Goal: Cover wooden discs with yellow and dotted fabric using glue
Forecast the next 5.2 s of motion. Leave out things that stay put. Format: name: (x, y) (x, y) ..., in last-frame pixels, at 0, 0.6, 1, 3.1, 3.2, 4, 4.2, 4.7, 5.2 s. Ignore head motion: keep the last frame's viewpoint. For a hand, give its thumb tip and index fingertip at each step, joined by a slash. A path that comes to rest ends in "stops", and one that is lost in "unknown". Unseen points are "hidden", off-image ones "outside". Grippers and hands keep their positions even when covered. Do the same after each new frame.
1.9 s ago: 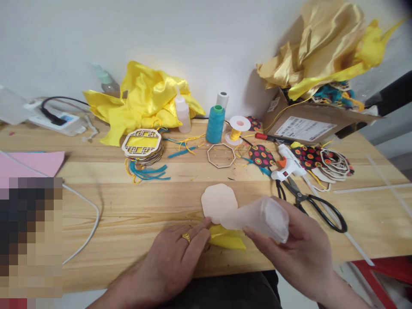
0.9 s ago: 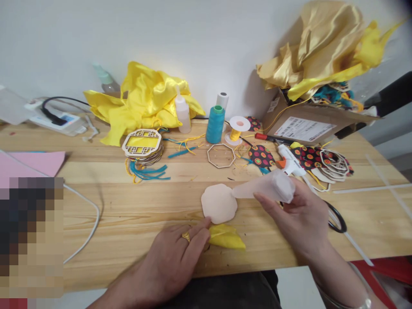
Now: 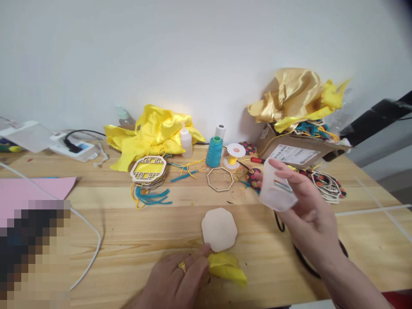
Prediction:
translucent squeeze glue bottle: (276, 185) (228, 164) (224, 163) (225, 171) stops
round yellow fabric piece: (226, 267) (226, 267) (226, 267) (223, 248) (220, 245) (227, 249) (227, 245) (229, 237) (222, 227)
left hand: (203, 269)/(216, 257) (201, 270)/(213, 261) (198, 272)/(209, 264) (207, 253)/(212, 260) (210, 251)/(212, 262) (218, 242)/(219, 239) (218, 242)/(219, 233) (217, 239)/(215, 243) (210, 227)/(208, 232)
right hand: (271, 200)/(277, 178) (223, 186)/(210, 183) (222, 182)/(208, 177) unknown

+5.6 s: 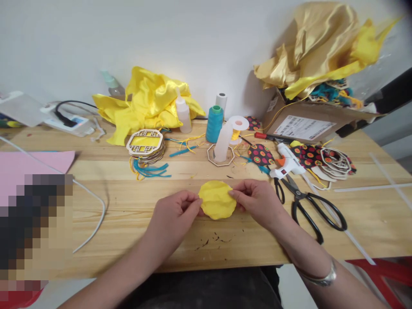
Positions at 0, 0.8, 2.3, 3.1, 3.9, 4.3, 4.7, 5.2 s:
left hand: (202, 200)/(203, 206) (202, 203)/(202, 208) (208, 209)/(212, 194) (207, 209)/(212, 194) (214, 204)/(221, 194) (221, 206)/(226, 197) (221, 203)/(224, 194) (217, 203)/(223, 193)
right hand: (231, 191)/(232, 197) (232, 192)/(233, 196) (232, 207)/(214, 195) (251, 189)/(243, 176) (247, 187)/(243, 176) (246, 188)/(242, 177) (247, 187)/(242, 178) (238, 210)/(222, 190)

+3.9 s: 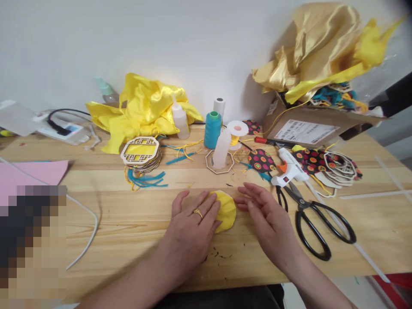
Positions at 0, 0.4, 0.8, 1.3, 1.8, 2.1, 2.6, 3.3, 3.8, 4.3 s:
left hand: (214, 216)/(221, 205) (221, 220)/(226, 209) (221, 216)/(224, 205) (217, 216)/(223, 204) (213, 219)/(223, 205) (213, 219)/(222, 204) (218, 219)/(223, 206) (218, 218)/(223, 205) (218, 218)/(222, 203) (216, 224)/(214, 212)
right hand: (248, 198)/(244, 185) (247, 199)/(243, 187) (248, 198)/(242, 188) (239, 223)/(222, 202) (223, 225)/(220, 202) (220, 227)/(220, 201) (231, 224)/(232, 194) (221, 243)/(224, 206) (206, 252)/(218, 197) (206, 248)/(218, 198)

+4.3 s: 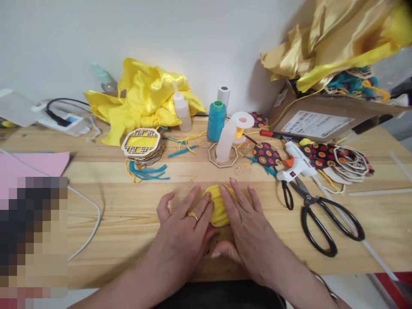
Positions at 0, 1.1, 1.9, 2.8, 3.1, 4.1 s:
left hand: (218, 218)/(217, 206) (216, 225)/(216, 203) (215, 225)/(216, 203) (216, 228)/(216, 205) stops
right hand: (208, 241)/(220, 192) (209, 247)/(218, 192) (208, 258)/(214, 197) (226, 276)/(225, 224) (221, 275)/(222, 227) (222, 281)/(223, 229)

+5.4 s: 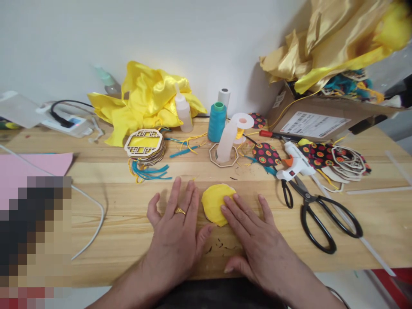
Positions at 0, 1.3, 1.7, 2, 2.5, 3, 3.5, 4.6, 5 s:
left hand: (209, 218)/(202, 192) (215, 226)/(215, 211) (217, 227)/(218, 207) (218, 228)/(218, 208) (205, 219)/(203, 196) (197, 219)/(206, 208) (201, 221)/(211, 211) (192, 217)/(204, 206) (197, 221)/(212, 220)
right hand: (223, 264)/(222, 210) (221, 229)/(230, 184) (223, 246)/(230, 192) (221, 248)/(225, 196) (227, 236)/(234, 187) (212, 263)/(208, 207) (213, 256)/(209, 205) (238, 221)/(236, 191) (226, 257)/(220, 214)

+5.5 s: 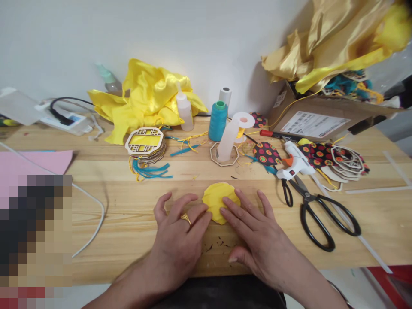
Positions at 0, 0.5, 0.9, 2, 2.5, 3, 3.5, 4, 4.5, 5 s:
left hand: (199, 219)/(215, 217) (199, 217)/(214, 216) (202, 219)/(214, 211) (206, 214)/(213, 201) (218, 210)/(220, 195) (218, 212)/(219, 196) (217, 211)/(218, 193) (218, 213)/(218, 194) (202, 208)/(215, 193) (198, 218)/(210, 209)
right hand: (228, 254)/(221, 211) (224, 256)/(218, 211) (211, 254)/(209, 198) (236, 229)/(241, 186) (214, 253)/(217, 196) (220, 237)/(225, 190) (224, 252)/(234, 196) (228, 259)/(229, 206) (237, 253)/(243, 199) (218, 279)/(214, 215)

